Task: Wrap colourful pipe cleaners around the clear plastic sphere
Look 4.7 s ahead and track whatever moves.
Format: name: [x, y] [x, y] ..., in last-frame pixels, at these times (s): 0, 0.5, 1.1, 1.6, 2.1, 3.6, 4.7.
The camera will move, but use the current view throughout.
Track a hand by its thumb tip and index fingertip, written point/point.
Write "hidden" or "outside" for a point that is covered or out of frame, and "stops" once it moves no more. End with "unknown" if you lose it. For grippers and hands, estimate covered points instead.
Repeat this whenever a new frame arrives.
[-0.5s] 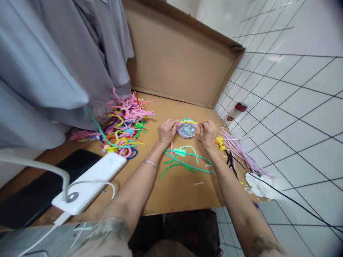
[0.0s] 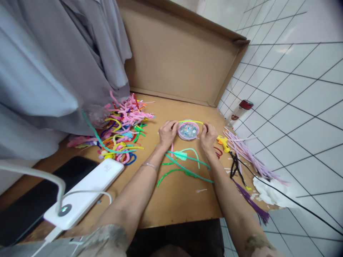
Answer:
yellow pipe cleaner: [190, 121] [190, 123] [189, 124] [189, 124] [189, 123] [187, 143] [191, 148]
left hand: [177, 123]/[179, 124] [179, 126]/[180, 126] [179, 127]/[179, 129] [178, 127]/[179, 129] [177, 126]/[177, 128] [173, 137]/[174, 136] unknown
right hand: [205, 126]/[201, 127] [202, 133]/[198, 131] [199, 134]/[195, 131] [199, 133]/[196, 132] [198, 132]/[194, 131] [200, 138]/[198, 140] [189, 137]/[194, 125]

